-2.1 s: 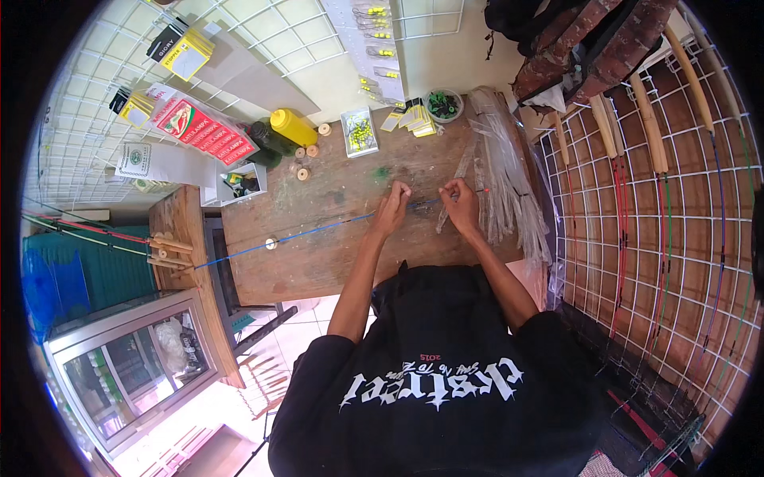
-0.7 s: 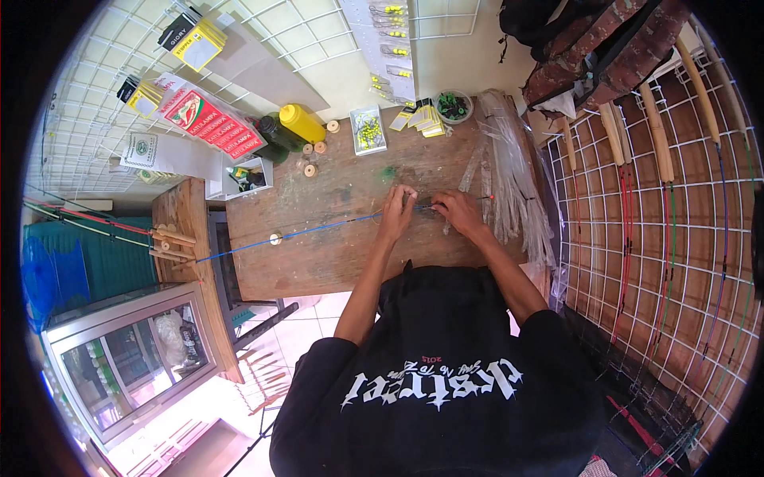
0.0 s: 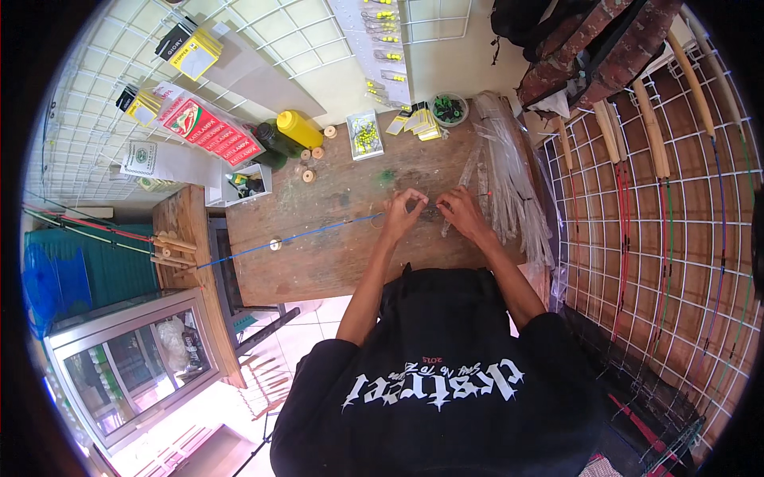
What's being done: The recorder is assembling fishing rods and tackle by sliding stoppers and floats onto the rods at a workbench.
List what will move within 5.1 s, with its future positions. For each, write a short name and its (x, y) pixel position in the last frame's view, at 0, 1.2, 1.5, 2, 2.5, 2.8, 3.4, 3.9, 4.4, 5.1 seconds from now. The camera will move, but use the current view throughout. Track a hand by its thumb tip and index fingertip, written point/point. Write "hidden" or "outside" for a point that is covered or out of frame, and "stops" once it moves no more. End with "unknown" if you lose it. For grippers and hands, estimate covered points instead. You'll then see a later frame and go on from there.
left hand: (424, 199)/(421, 197) (442, 199)/(436, 198) (439, 200)/(434, 200) (437, 201)/(432, 200) (440, 202)/(432, 202) (438, 202)/(432, 196) (429, 196)/(431, 189) (428, 211)/(430, 199) (427, 205)/(423, 202) (435, 210)/(426, 198)
right hand: (440, 208)/(441, 204) (451, 201)/(450, 191) (451, 203)/(450, 192) (445, 203)/(446, 195) (441, 200)/(442, 195) (439, 197)/(440, 193) (438, 206)/(438, 201) stops

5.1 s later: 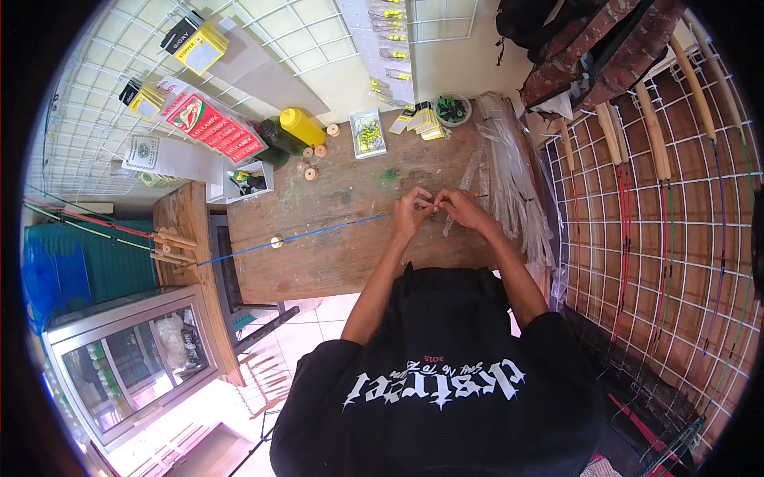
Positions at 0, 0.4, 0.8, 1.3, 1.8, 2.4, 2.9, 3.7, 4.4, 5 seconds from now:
blue fishing rod with wooden handle: (327, 228) (328, 229) (328, 228) (329, 226) (321, 227) (321, 227) (315, 221) (300, 211) (325, 146) (244, 118)
small wooden line spool: (276, 242) (276, 242) (276, 242) (276, 242) (276, 242) (276, 242) (276, 242) (276, 242) (273, 244) (299, 254)
left hand: (437, 209)/(427, 198) (423, 214)/(419, 203) (410, 220)/(406, 208) (407, 219)/(402, 209) (370, 233)/(361, 227) (284, 256)/(276, 254) (232, 254)/(222, 244) (235, 255)/(235, 249) (238, 246)/(241, 242) (250, 236)/(261, 227)
right hand: (443, 204)/(439, 205) (447, 200)/(444, 197) (452, 196)/(448, 193) (453, 193)/(449, 190) (447, 212)/(439, 207) (392, 236)/(389, 236) (342, 210)/(341, 207) (370, 174)/(373, 164) (292, 243)/(286, 224) (320, 248)/(317, 236)

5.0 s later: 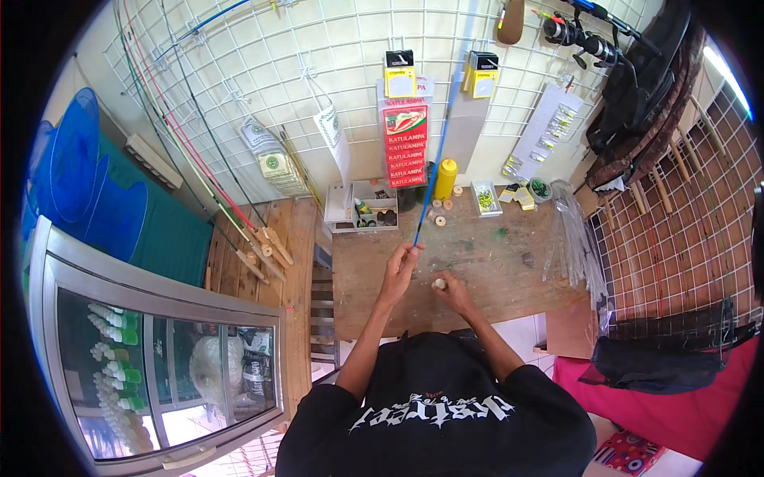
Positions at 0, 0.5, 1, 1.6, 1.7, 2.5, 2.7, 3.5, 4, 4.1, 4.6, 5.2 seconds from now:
blue fishing rod with wooden handle: (439, 149) (419, 132) (446, 105) (436, 139) (436, 139) (429, 160) (435, 162) (452, 156) (434, 159) (435, 159) (424, 165) (402, 162)
small wooden line spool: (439, 284) (480, 286) (488, 287) (488, 276) (486, 277) (473, 283) (467, 279) (424, 248) (377, 287) (378, 296) (389, 267) (431, 254)
left hand: (417, 252)/(424, 248) (436, 237)/(444, 242) (446, 228)/(452, 229) (452, 264)/(426, 254) (450, 261)/(434, 252) (428, 250)/(429, 245) (429, 252)/(429, 249) (418, 256)/(417, 250) (371, 289)/(369, 285) (374, 296)/(372, 293) (392, 267)/(387, 263) (426, 257)/(426, 250)
right hand: (435, 289)/(435, 278) (472, 291)/(475, 282) (477, 292)/(476, 284) (478, 285)/(475, 274) (479, 286)/(475, 275) (469, 291)/(467, 281) (461, 288)/(461, 279) (423, 260)/(417, 252) (427, 272)/(421, 259) (422, 273)/(416, 261) (421, 276)/(418, 269) (429, 265)/(435, 250)

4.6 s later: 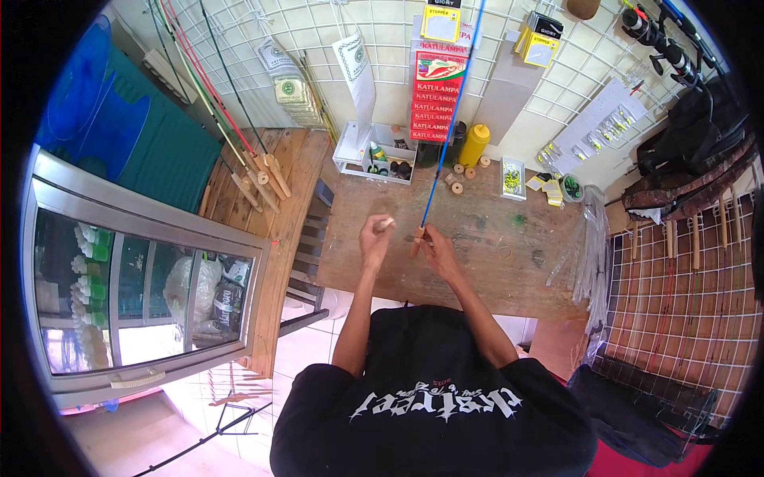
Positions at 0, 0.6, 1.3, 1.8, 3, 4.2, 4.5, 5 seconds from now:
blue fishing rod with wooden handle: (451, 123) (430, 113) (411, 120) (498, 133) (381, 113) (437, 148) (457, 145) (501, 147)
small wooden line spool: (386, 223) (435, 221) (472, 252) (483, 271) (486, 266) (440, 254) stops
left hand: (393, 223)/(388, 218) (432, 222)/(434, 215) (431, 223)/(431, 212) (444, 223)/(447, 213) (431, 230)/(430, 217) (450, 228)/(453, 206) (448, 234)/(454, 214) (445, 231)/(453, 213)
right hand: (419, 241)/(419, 232) (433, 231)/(444, 217) (465, 256)/(473, 247) (471, 279)/(475, 264) (477, 265)/(482, 256) (436, 261)/(437, 248) (460, 250)/(460, 236) (457, 262)/(461, 254)

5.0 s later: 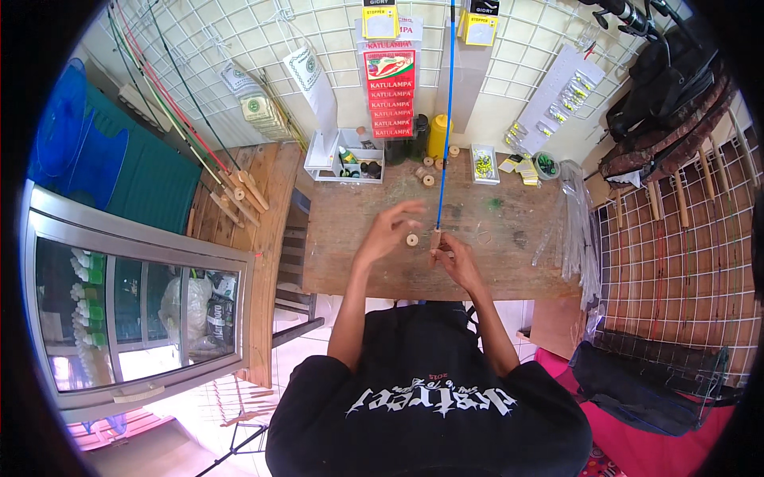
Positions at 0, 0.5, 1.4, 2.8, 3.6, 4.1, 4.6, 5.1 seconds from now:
blue fishing rod with wooden handle: (448, 129) (413, 124) (364, 95) (407, 103) stops
small wooden line spool: (412, 240) (424, 248) (442, 259) (428, 265) (401, 269) (400, 256) (383, 245) (344, 218)
left hand: (415, 222)/(422, 204) (412, 219)/(415, 209) (400, 211)/(403, 204) (420, 265)/(420, 257) (398, 267)/(401, 260) (399, 257)/(401, 248) (380, 249)/(383, 241) (342, 224)/(343, 216)
right hand: (434, 252)/(437, 244) (410, 254)/(411, 244) (436, 266)/(436, 260) (425, 272)/(433, 255) (441, 251)/(439, 250) (422, 252)/(426, 233) (402, 261)/(392, 247) (409, 254)/(410, 254)

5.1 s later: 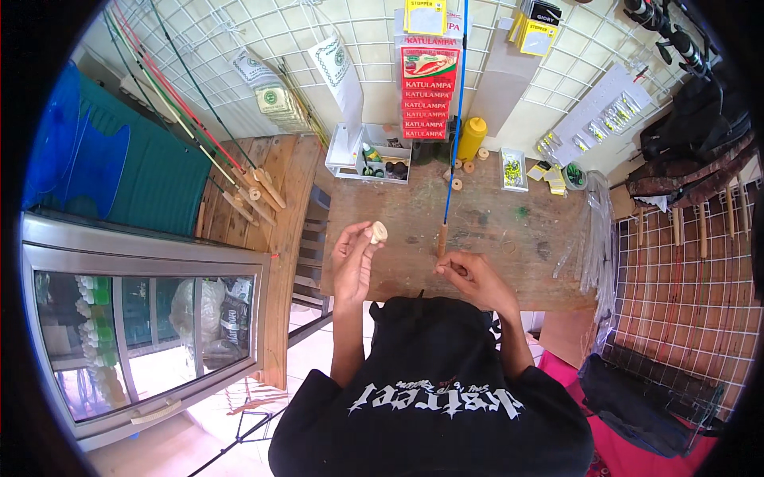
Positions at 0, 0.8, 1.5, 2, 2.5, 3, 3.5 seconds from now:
small wooden line spool: (377, 233) (421, 253) (428, 256) (421, 213) (453, 247) stops
left hand: (370, 233)/(372, 224) (418, 257)/(419, 242) (419, 247)/(437, 243) (407, 215)/(412, 212) (453, 254)/(450, 237) (441, 243)/(450, 236) (448, 252)/(449, 237)
right hand: (441, 270)/(441, 269) (466, 248)/(462, 248) (505, 224)/(498, 228) (475, 248)/(471, 246) (472, 252)/(470, 249) (470, 251)/(469, 247) (463, 257)/(462, 252)

